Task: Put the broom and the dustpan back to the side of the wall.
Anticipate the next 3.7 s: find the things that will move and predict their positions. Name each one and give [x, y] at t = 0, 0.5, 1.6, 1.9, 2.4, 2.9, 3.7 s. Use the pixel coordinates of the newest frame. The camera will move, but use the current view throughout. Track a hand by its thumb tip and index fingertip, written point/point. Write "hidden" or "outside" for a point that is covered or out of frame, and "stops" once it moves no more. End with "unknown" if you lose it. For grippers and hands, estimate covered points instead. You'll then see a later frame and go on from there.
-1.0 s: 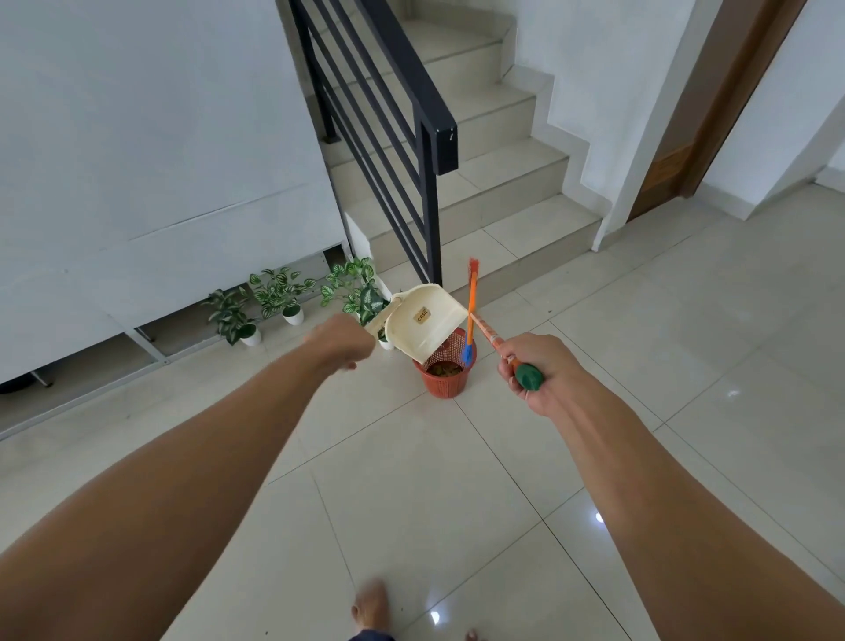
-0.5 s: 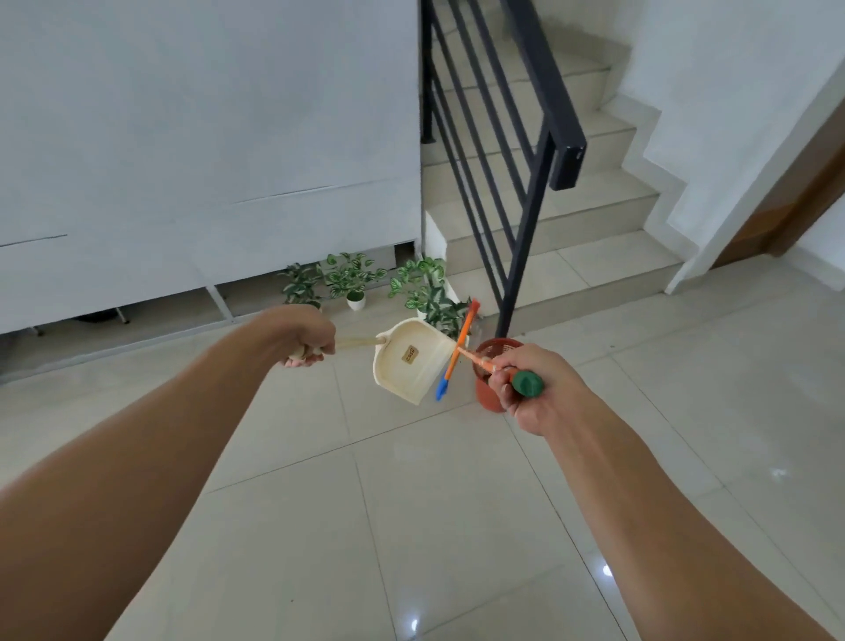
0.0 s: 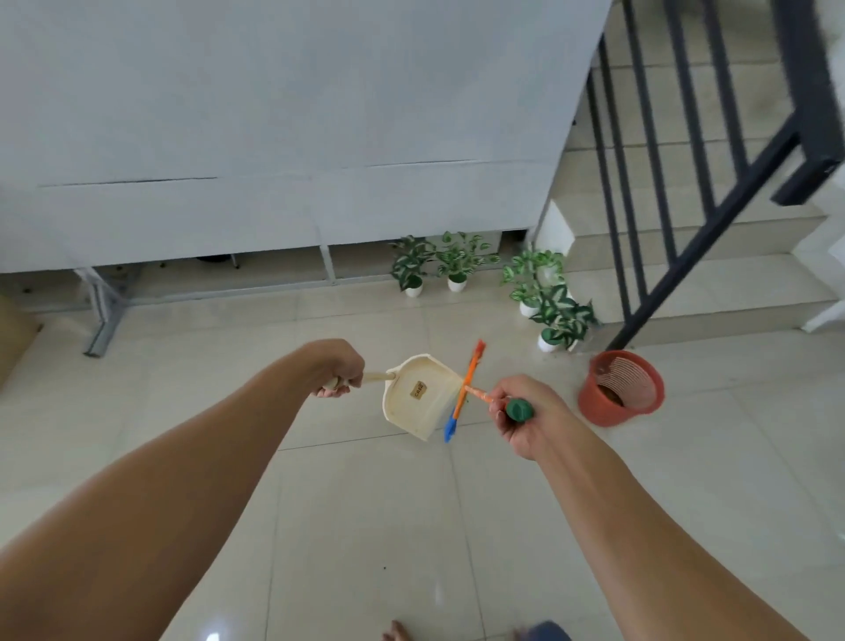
cream long-handled dustpan: [420, 393] [260, 340] [45, 203] [63, 195] [57, 200] [38, 188] [53, 185]
orange broom with green cap: [479, 394] [306, 321] [103, 176] [93, 150] [64, 121] [15, 101] [52, 156]
left hand: [348, 386]/[347, 390] [198, 343]/[199, 346] [15, 184]/[18, 185] [23, 161]/[30, 164] [39, 156]/[47, 158] [30, 148]/[37, 150] [61, 143]/[58, 143]
right hand: [493, 402]/[491, 397] [320, 317]/[312, 318] [113, 149]/[106, 160] [84, 121]/[91, 130] [49, 97]/[68, 109] [1, 78]/[20, 92] [42, 110]/[56, 118]

